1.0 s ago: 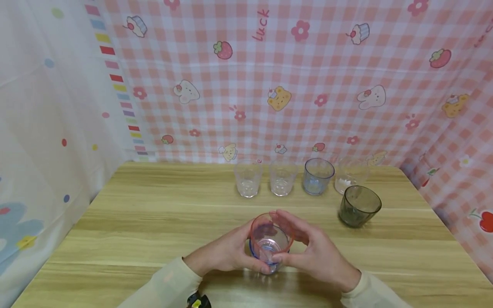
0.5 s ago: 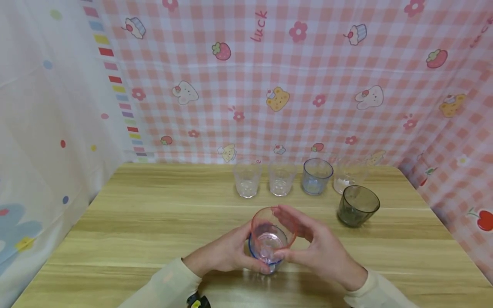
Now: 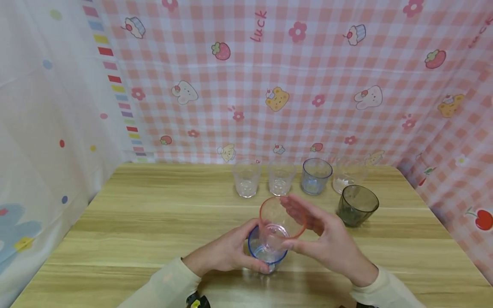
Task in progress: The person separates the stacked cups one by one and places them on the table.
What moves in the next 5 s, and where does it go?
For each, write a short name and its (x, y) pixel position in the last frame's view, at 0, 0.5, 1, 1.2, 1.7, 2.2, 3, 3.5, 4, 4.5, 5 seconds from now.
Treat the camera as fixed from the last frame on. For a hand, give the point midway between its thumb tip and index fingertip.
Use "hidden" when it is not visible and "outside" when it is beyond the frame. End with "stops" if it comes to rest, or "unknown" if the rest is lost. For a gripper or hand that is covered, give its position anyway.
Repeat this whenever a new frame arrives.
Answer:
pink transparent cup: (280, 223) (297, 213) (307, 208) (310, 207) (315, 207) (317, 207) stops
blue-rimmed transparent cup: (267, 251) (267, 251) (267, 251) (267, 251) (267, 251) (267, 251) (267, 251) (268, 247) (270, 244) (274, 233) (278, 218)
left hand: (269, 242) (269, 241) (269, 242) (269, 242) (269, 241) (270, 241) (269, 241) (269, 241) (271, 237) (274, 224) (277, 209)
right hand: (282, 215) (299, 205) (307, 199) (310, 198) (315, 196) (318, 195) stops

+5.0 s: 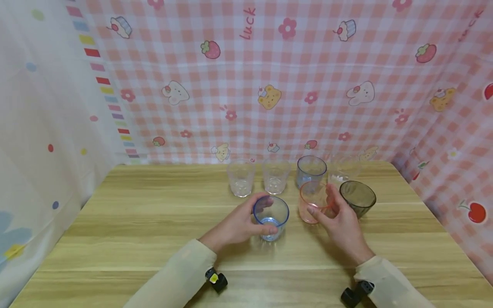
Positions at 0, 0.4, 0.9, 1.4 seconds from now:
blue-rimmed transparent cup: (270, 218) (274, 210) (277, 204) (275, 202)
left hand: (271, 208) (274, 199) (277, 194) (276, 193)

